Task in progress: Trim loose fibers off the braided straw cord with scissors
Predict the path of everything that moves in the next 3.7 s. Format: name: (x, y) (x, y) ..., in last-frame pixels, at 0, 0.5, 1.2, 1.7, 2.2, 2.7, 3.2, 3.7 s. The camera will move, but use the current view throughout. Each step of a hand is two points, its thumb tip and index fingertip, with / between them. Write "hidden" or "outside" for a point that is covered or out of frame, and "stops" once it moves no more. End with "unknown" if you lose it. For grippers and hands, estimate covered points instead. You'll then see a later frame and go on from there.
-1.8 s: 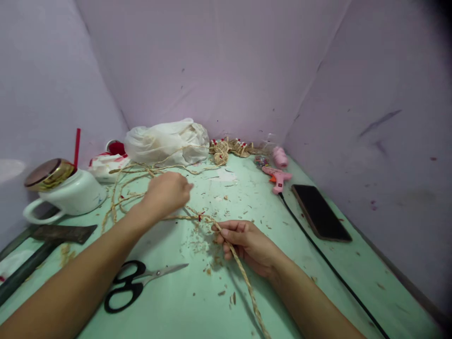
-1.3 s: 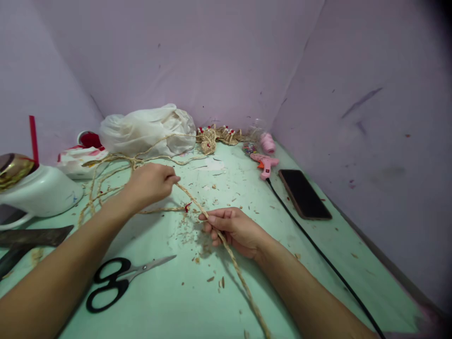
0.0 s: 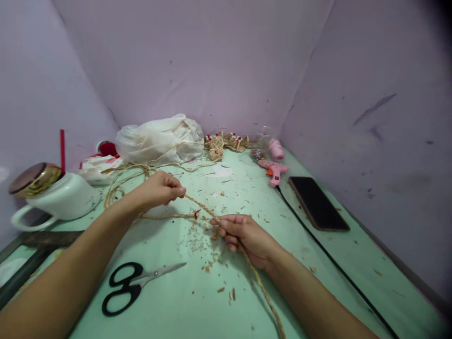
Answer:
braided straw cord: (198, 203) (185, 203) (122, 197) (120, 199) (123, 200) (125, 200) (125, 200) (185, 196)
left hand: (188, 192)/(179, 201) (180, 188)/(175, 199) (204, 219)/(209, 213) (211, 218)/(215, 212) (207, 220)/(210, 222) (212, 219)/(214, 222) (208, 214)/(211, 215) (177, 182)/(179, 185)
right hand: (218, 221)/(212, 223) (218, 221)/(215, 226) (213, 230)/(207, 221) (213, 225)/(213, 229) (217, 219)/(214, 222) (218, 216)/(219, 227) (218, 222)/(215, 234) (216, 234)/(207, 233)

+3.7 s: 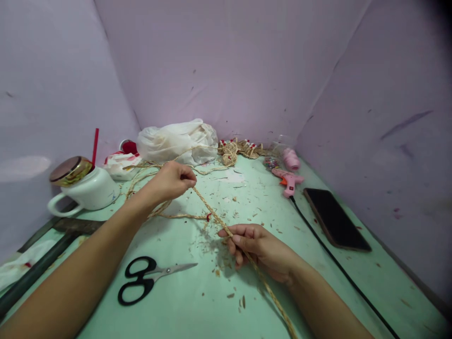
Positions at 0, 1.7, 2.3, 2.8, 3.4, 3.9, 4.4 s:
braided straw cord: (201, 198) (159, 196) (151, 190) (148, 183) (145, 187) (151, 181) (164, 183)
left hand: (194, 183)/(195, 186) (235, 223)/(232, 231) (220, 212)/(211, 217) (209, 203)/(203, 207) (202, 191)/(197, 193) (179, 216)/(182, 218) (178, 167)/(179, 168)
right hand: (230, 238)/(220, 236) (231, 236)/(227, 230) (230, 231)/(227, 234) (239, 223)/(235, 223) (229, 247)/(223, 256) (236, 222)/(235, 226) (266, 207)/(272, 191)

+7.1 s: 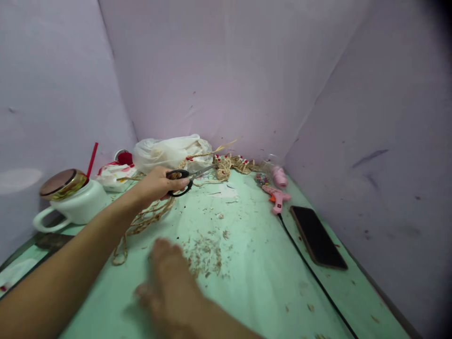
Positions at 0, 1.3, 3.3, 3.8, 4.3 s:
braided straw cord: (147, 215) (163, 206) (163, 194) (160, 203) (158, 211)
black-handled scissors: (189, 177) (209, 168) (225, 219) (169, 199) (126, 208)
left hand: (192, 181)/(178, 186) (211, 175)/(196, 177) (223, 211)/(214, 214) unknown
right hand: (144, 283)/(161, 240) (192, 241)/(204, 217) (238, 214)/(235, 211) (179, 203)/(176, 205) (209, 179)/(205, 182)

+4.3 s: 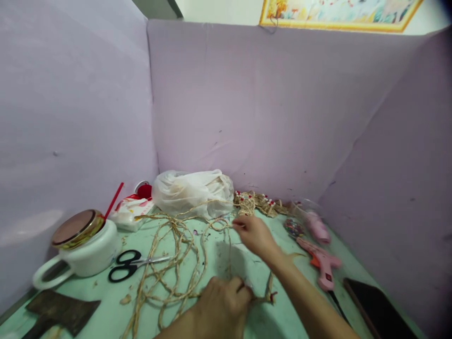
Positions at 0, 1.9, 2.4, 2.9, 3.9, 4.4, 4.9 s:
braided straw cord: (172, 264) (188, 265) (188, 265) (188, 265) (209, 253) (215, 245) (219, 241)
black-handled scissors: (137, 264) hidden (141, 257) (143, 259) (139, 249) stops
left hand: (248, 309)/(248, 303) (144, 269)/(153, 263) (156, 234)/(153, 227) (159, 229)/(160, 229) (195, 280)/(203, 256) unknown
right hand: (235, 229)/(229, 231) (239, 237)/(243, 235) (241, 232)/(248, 212) (268, 225)/(273, 214) (279, 265)/(274, 247) (294, 293)/(290, 283) (283, 293)/(280, 295)

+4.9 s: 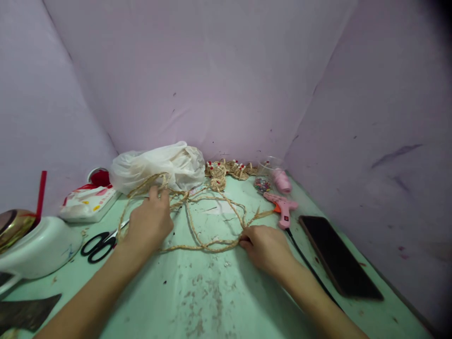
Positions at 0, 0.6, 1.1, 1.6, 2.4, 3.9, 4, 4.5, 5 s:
braided straw cord: (185, 212) (179, 215) (160, 228) (155, 231) (155, 226) (154, 228) (153, 226) (150, 228) (147, 231)
left hand: (166, 210)/(168, 195) (165, 217)/(165, 221) (150, 199)/(146, 211) (225, 280)/(224, 293) (222, 263)/(217, 277) (215, 254)/(212, 261) (224, 266)/(222, 273) (229, 284)/(230, 296) (231, 301)/(240, 305)
right hand: (245, 241)/(243, 243) (265, 300)/(261, 307) (282, 330)/(271, 337) (255, 265)/(252, 254) (282, 245)/(279, 246) (258, 260)/(252, 246) (249, 272)/(242, 256) (251, 257)/(248, 267) (249, 265)/(241, 275)

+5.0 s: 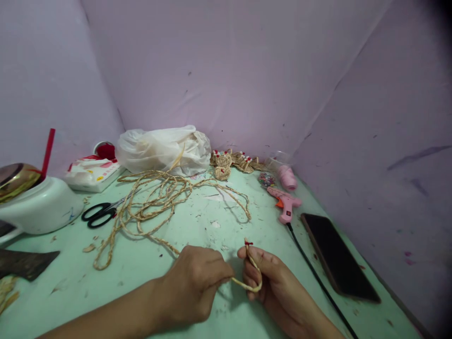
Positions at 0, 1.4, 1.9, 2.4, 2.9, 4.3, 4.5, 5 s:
left hand: (225, 279)/(233, 285) (218, 256)/(223, 265) (220, 259)/(227, 266) (220, 265)/(220, 278) (219, 266)/(231, 253) (218, 266)/(223, 269) (213, 260)/(220, 262) (209, 247)/(208, 258)
right hand: (247, 247)/(238, 257) (246, 256)/(242, 242) (252, 256)/(247, 259) (237, 269)/(232, 257) (236, 269)/(227, 276) (240, 257)/(239, 243) (246, 250)/(243, 238) (241, 266)/(236, 239)

